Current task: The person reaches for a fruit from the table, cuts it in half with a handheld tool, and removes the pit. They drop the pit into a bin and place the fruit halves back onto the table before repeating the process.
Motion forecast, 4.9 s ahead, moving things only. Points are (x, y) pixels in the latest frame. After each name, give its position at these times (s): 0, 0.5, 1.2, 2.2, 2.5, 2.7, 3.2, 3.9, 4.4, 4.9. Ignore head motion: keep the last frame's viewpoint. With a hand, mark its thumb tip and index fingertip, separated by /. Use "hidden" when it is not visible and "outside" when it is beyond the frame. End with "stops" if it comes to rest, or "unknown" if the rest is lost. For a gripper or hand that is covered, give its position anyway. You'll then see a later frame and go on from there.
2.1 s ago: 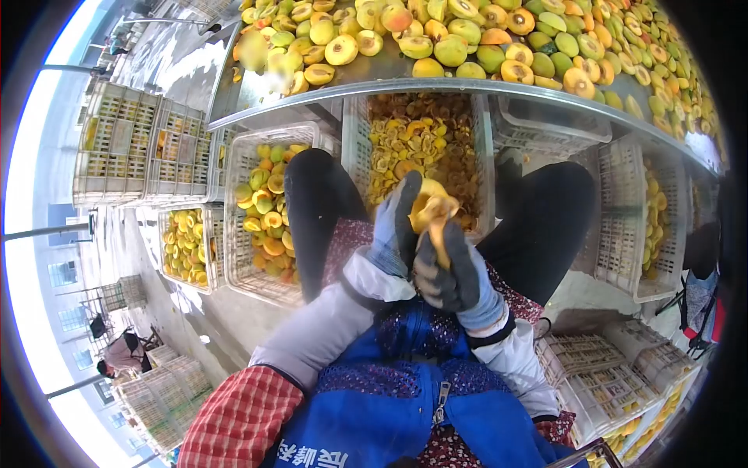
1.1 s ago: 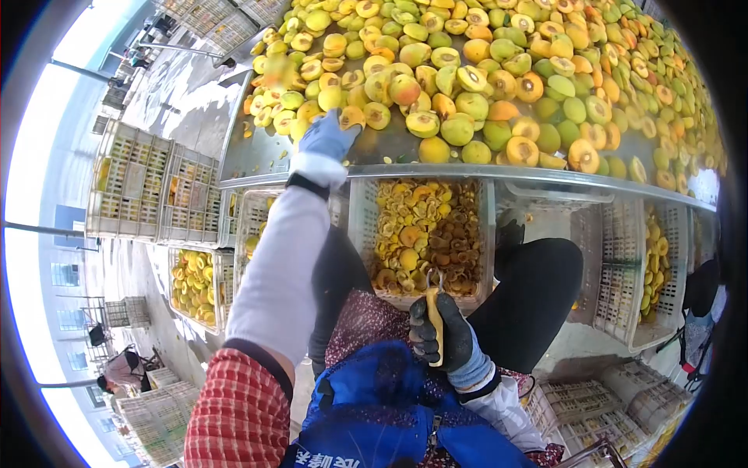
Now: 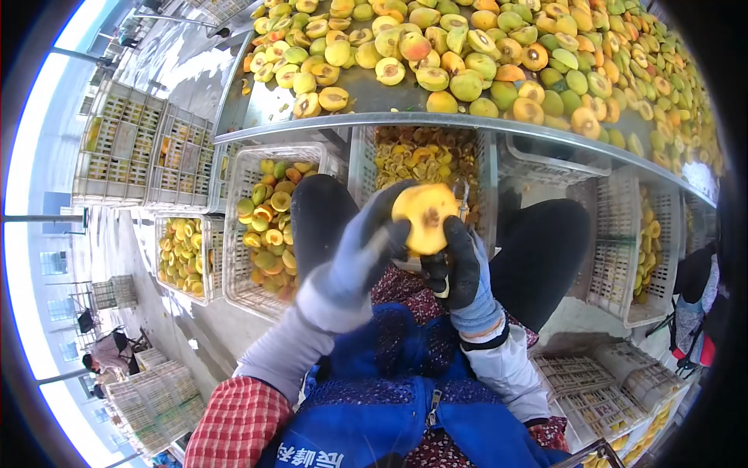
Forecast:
wooden-handled pitting tool: (463, 213) (423, 255) (403, 262) (427, 270) (429, 268) (426, 283) (429, 285) (445, 286) (462, 249) (446, 215)
large yellow peach half: (425, 218) (386, 241) (377, 236) (412, 240) (420, 241) (424, 242) (434, 249) hidden hidden hidden
yellow peach half: (333, 98) (333, 98) (333, 98) (333, 98) (333, 98) (333, 98) (333, 98) (333, 98) (343, 93) (433, 237)
left hand: (406, 222)/(413, 191) (364, 218)/(381, 200) (381, 229)/(379, 212) (423, 248)/(426, 222) (425, 241)/(432, 218) (426, 241)/(434, 214) (417, 225)/(435, 223) (259, 210)/(239, 205) (352, 99)/(336, 84) (434, 254)/(442, 212)
right hand: (446, 222)/(428, 226) (413, 277)/(426, 244) (392, 285)/(408, 247) (422, 283)/(412, 277) (432, 268)/(418, 294) (433, 268)/(421, 300) (438, 273)/(419, 302) (458, 280)/(430, 300) (469, 241)/(447, 260) (456, 224)/(431, 235)

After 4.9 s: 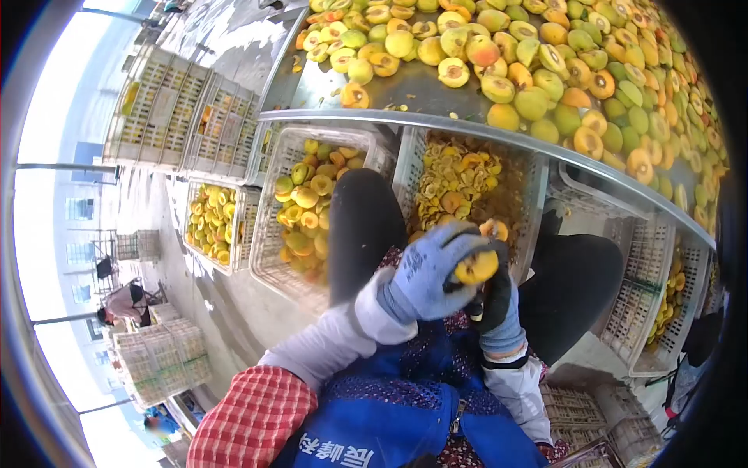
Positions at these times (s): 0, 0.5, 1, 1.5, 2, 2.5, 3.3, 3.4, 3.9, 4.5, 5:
wooden-handled pitting tool: (491, 240) (469, 283) (465, 274) (480, 279) (471, 302) (458, 310) (463, 316) (461, 311) (467, 295) (489, 261) (494, 252)
yellow peach half: (476, 266) (442, 278) (441, 299) (450, 296) (436, 283) (455, 291) (471, 286) (468, 279) (417, 249) hidden hidden
left hand: (473, 283)/(490, 243) (449, 299)/(463, 264) (444, 319)/(459, 286) (442, 315)/(462, 273) (428, 254)/(442, 253) (446, 282)/(463, 269) (474, 271)/(490, 279) (466, 260)/(482, 271) (396, 219)/(417, 217) (349, 53)/(330, 33) (442, 62)/(422, 39)
right hand: (499, 252)/(472, 257) (484, 270)/(451, 300) (480, 283)/(449, 300) (477, 292)/(455, 294) (455, 322)/(472, 292) (447, 327)/(465, 300) (476, 302)/(458, 338) (476, 299)/(458, 334) (482, 285)/(460, 313) (501, 253)/(479, 271) (506, 246)/(483, 257)

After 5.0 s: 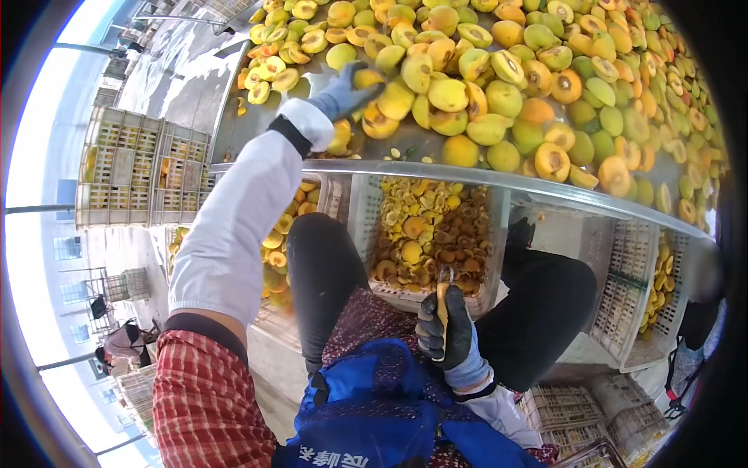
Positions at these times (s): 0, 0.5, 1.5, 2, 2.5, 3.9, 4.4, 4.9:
wooden-handled pitting tool: (443, 300) (457, 306) (447, 335) (464, 349) (414, 368) (420, 354) (426, 350) (427, 356)
yellow-green peach half: hidden (364, 131) (402, 343) (421, 347) (402, 352) (408, 344) (407, 349) (410, 352)
left hand: (378, 91)/(358, 65) (388, 134)/(372, 118) (395, 348)/(403, 310) (405, 367)/(415, 330) (380, 336)/(410, 325) (404, 341)/(417, 321) (416, 345)/(424, 328) (414, 354)/(415, 326)
right hand: (457, 290)/(431, 307) (468, 298)/(440, 312) (432, 346)/(425, 330) (437, 362)/(452, 332) (412, 387)/(425, 364) (411, 373)/(423, 350) (411, 374)/(417, 347) (410, 377)/(431, 345)

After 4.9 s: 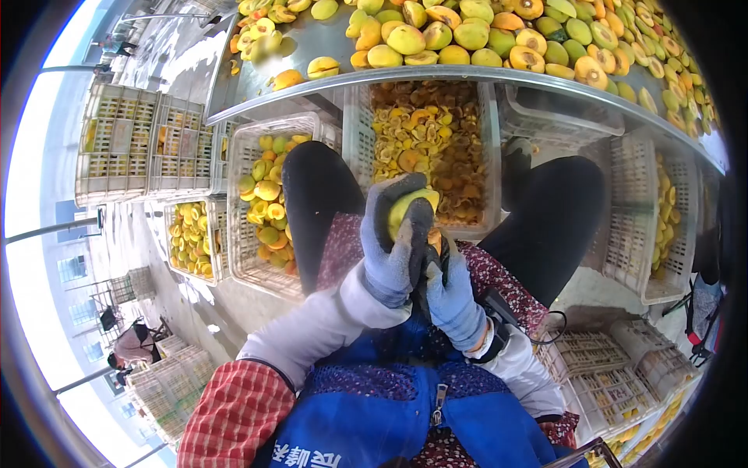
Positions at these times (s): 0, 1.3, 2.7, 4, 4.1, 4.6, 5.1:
wooden-handled pitting tool: (435, 239) (433, 247) (417, 230) (406, 219) (407, 221) (426, 236) (415, 248)
yellow peach half: (324, 68) (324, 68) (324, 68) (396, 193) (399, 196) (416, 204) (420, 207)
left hand: (416, 206)/(413, 182) (435, 213)/(443, 195) (288, 106)/(281, 101) (355, 174)/(393, 164) (360, 177)/(396, 168) (414, 194)/(427, 180) (410, 188)/(429, 185)
right hand: (419, 268)/(437, 227) (431, 251)/(412, 269) (428, 213)/(402, 242) (400, 249)/(413, 213) (401, 251)/(415, 214) (416, 258)/(412, 250) (430, 231)/(409, 269)

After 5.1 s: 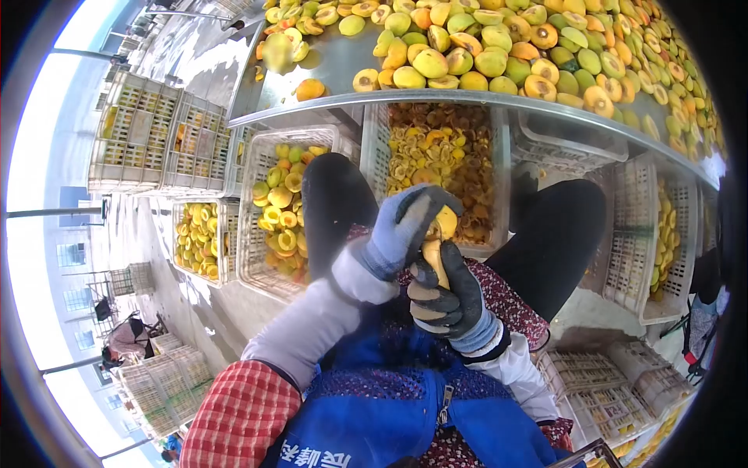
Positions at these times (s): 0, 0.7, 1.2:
wooden-handled pitting tool: (435, 257) (432, 238) (438, 217)
yellow peach half: (439, 221) (334, 181) hidden
left hand: (434, 202)/(450, 201) (325, 168)/(331, 153) (375, 81)/(364, 70)
right hand: (448, 244)/(429, 276) (446, 226)/(424, 257) (443, 211)/(420, 224)

